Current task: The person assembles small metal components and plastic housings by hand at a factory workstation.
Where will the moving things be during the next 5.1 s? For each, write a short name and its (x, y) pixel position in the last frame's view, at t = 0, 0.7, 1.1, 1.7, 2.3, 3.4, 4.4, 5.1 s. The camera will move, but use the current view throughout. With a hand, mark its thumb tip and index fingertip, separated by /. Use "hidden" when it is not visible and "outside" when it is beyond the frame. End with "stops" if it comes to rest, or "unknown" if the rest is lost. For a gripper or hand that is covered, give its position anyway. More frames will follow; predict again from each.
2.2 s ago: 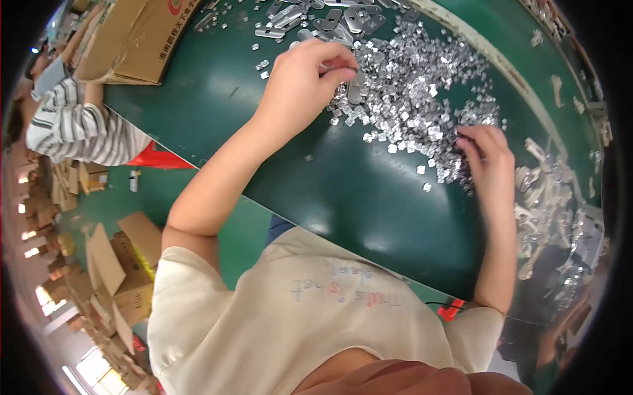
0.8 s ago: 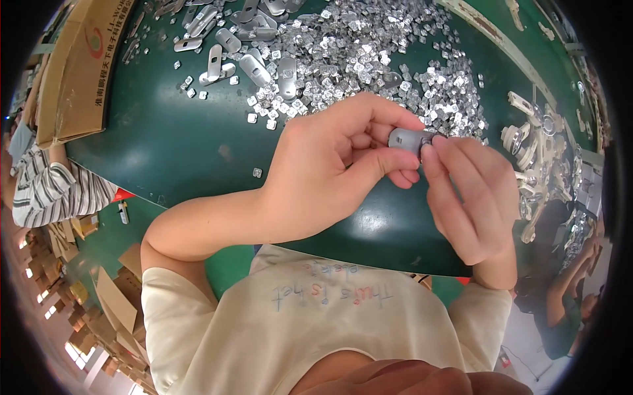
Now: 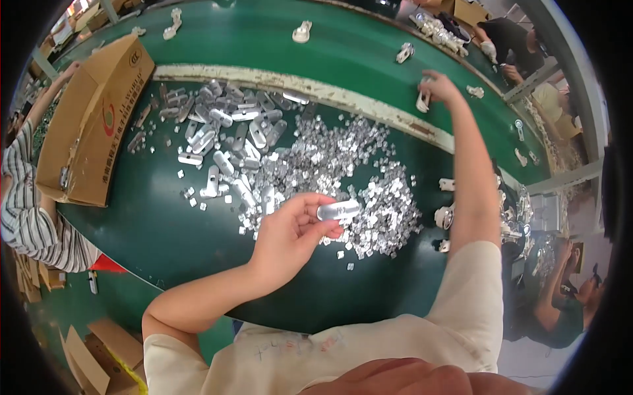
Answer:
silver oval cover plate: (338, 210) (340, 224) hidden hidden hidden hidden hidden hidden
silver oval cover plate: (243, 193) (243, 193) (243, 193) (243, 193) (243, 187) (350, 226) (357, 237) (349, 227)
small square silver button: hidden hidden hidden hidden hidden (376, 221) (368, 238) (353, 227)
white plastic housing with wires: (423, 98) (377, 225) (371, 222) (370, 235) hidden hidden hidden hidden
left hand: (332, 221)/(331, 202) (337, 235)/(348, 209) (344, 236)/(348, 211) (335, 230)/(338, 221) (239, 181)/(242, 171) (346, 236)/(348, 213) (344, 247)/(356, 227) (340, 237)/(343, 217)
right hand: (420, 83)/(420, 73) (389, 226)/(396, 193) (379, 230)/(386, 199) (365, 237)/(376, 223) (379, 93)/(371, 92) (386, 225)/(378, 215) (375, 257)/(370, 244) (455, 176)/(455, 164)

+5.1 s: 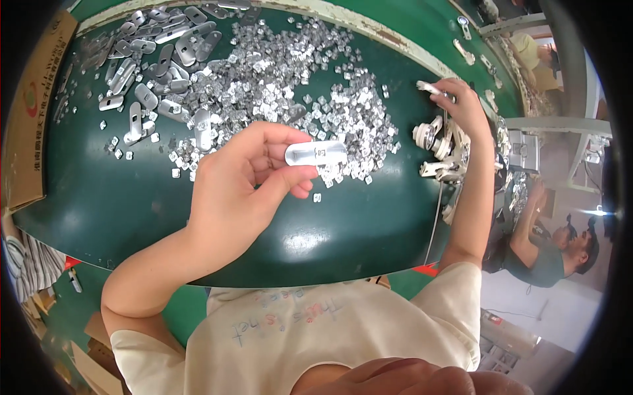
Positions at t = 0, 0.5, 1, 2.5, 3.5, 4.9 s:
silver oval cover plate: (315, 153) (318, 137) hidden hidden hidden hidden
silver oval cover plate: hidden hidden hidden hidden (224, 167) (324, 120)
small square silver button: (320, 153) (324, 136) hidden hidden hidden hidden
white plastic housing with wires: (433, 90) (378, 121) (346, 151) hidden hidden hidden
left hand: (303, 169)/(306, 141) (310, 155)/(313, 121) (318, 168)/(320, 138) (152, 91)/(138, 95) (219, 186)/(232, 158) (300, 138)/(308, 103)
right hand: (437, 97)/(436, 84) (372, 151)/(374, 106) (353, 170)/(355, 130) (334, 128)/(329, 124) (434, 163)/(438, 156) (336, 128)/(340, 87)

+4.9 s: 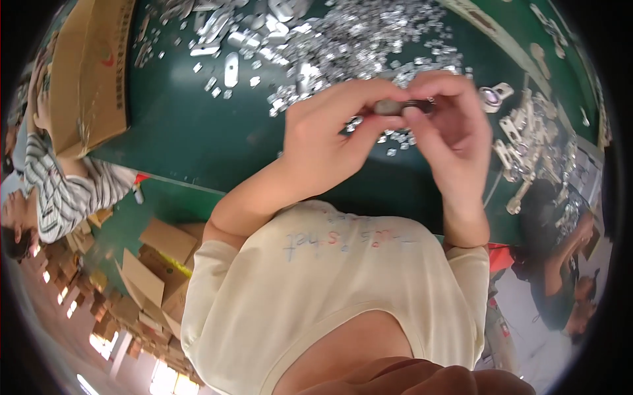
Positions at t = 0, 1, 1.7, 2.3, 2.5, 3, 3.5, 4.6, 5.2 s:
silver oval cover plate: (403, 107) (399, 102) hidden hidden hidden (348, 131) outside hidden hidden
silver oval cover plate: hidden hidden hidden hidden hidden hidden hidden (375, 94) (395, 128)
small square silver button: hidden hidden hidden hidden hidden hidden hidden (435, 110) (418, 127)
white plastic housing with wires: hidden (504, 46) (423, 124) (420, 118) (415, 132) (358, 145) outside hidden hidden
left hand: (382, 113)/(392, 89) (385, 121)/(388, 84) (380, 127)/(398, 94) (382, 109)/(387, 93) (374, 106)/(383, 102) (316, 124)/(308, 118) (294, 79)/(248, 56) (365, 106)/(364, 83) (383, 145)/(391, 113)
right hand: (411, 115)/(419, 86) (488, 68)/(481, 34) (426, 141)/(440, 110) (409, 129)/(425, 109) (405, 123)/(421, 110) (361, 130)/(372, 122) (361, 4)/outside (440, 117)/(434, 84) (424, 153)/(429, 131)

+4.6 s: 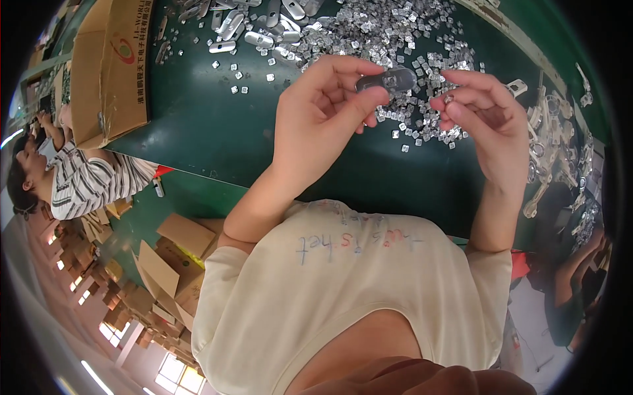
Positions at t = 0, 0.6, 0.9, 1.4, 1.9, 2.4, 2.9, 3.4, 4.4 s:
silver oval cover plate: (387, 82) (407, 115) (401, 123) (362, 95) (359, 79) (341, 55) (364, 71) hidden hidden
small square silver button: (448, 100) (430, 115) (419, 124) (369, 95) (364, 79) (345, 54) (370, 70) hidden hidden
white plastic housing with wires: hidden hidden hidden outside (390, 23) (388, 58) (435, 57) (380, 106) outside
left hand: (377, 94)/(375, 71) (395, 132)/(401, 99) (389, 135)/(404, 106) (355, 110)/(347, 81) (347, 90)/(343, 66) (333, 64)/(327, 49) (357, 86)/(351, 58) (368, 117)/(374, 81) (348, 85)/(311, 42)
right hand: (454, 107)/(446, 74) (437, 141)/(439, 117) (429, 152)/(428, 134) outside outside (389, 93)/(385, 57) (436, 94)/(459, 52) (413, 123)/(421, 84) (363, 3)/outside

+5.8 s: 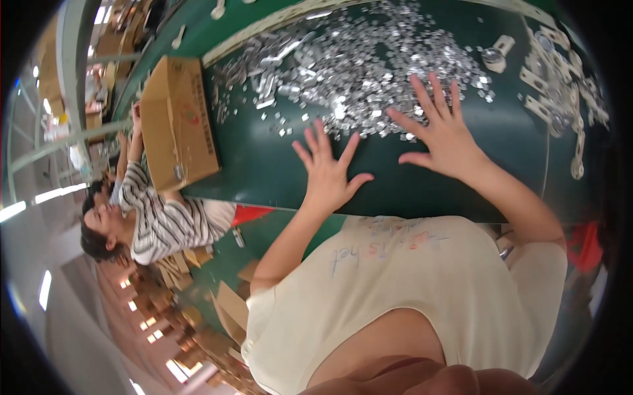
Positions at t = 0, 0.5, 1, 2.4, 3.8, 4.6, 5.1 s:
silver oval cover plate: hidden (333, 109) (345, 100) (379, 100) (488, 184) (379, 95) (384, 94)
small square silver button: hidden hidden hidden hidden hidden (414, 77) (403, 90)
left hand: (370, 174)/(356, 132) (317, 106)/(302, 88) (350, 107)/(335, 101) (367, 118)/(358, 100) (458, 166)/(465, 160) (365, 106)/(360, 88) (371, 112)/(358, 90)
right hand: (406, 156)/(390, 109) (413, 98)/(405, 87) (396, 102)/(390, 94) (399, 105)/(389, 86) (486, 3)/outside (422, 76)/(405, 66) (417, 101)/(402, 85)

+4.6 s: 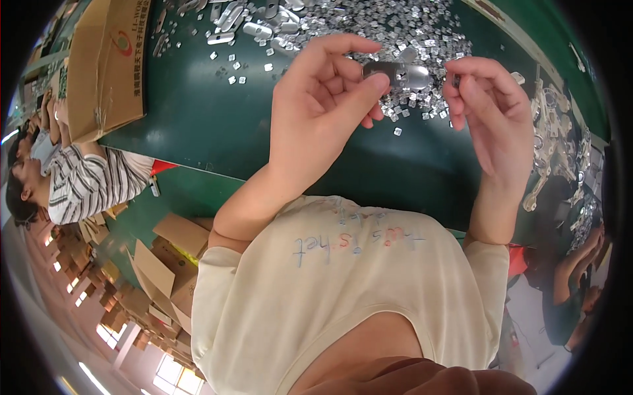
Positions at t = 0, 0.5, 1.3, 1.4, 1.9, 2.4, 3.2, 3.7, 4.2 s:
silver oval cover plate: (397, 75) (404, 78) (395, 78) (377, 67) (318, 75) (376, 89) (386, 95) (387, 91) hidden
small square silver button: (456, 80) (441, 89) (385, 68) (378, 66) hidden hidden (391, 95) hidden hidden
white plastic housing with wires: hidden hidden hidden hidden outside (513, 62) (479, 61) (449, 92) (432, 113)
white plastic housing with wires: hidden hidden hidden hidden outside (518, 79) hidden hidden hidden
left hand: (381, 83)/(381, 58) (386, 94)/(380, 60) (379, 91)/(375, 67) (363, 79)/(357, 59) (310, 84)/(304, 70) (357, 97)/(357, 75) (365, 111)/(365, 76) (379, 111)/(376, 73) (389, 129)/(392, 84)
right hand: (467, 85)/(450, 62) (450, 108)/(445, 84) (402, 85)/(410, 57) (385, 80)/(381, 47) outside (513, 70)/(515, 69) (468, 78)/(478, 40) (455, 106)/(464, 67) (440, 133)/(445, 92)

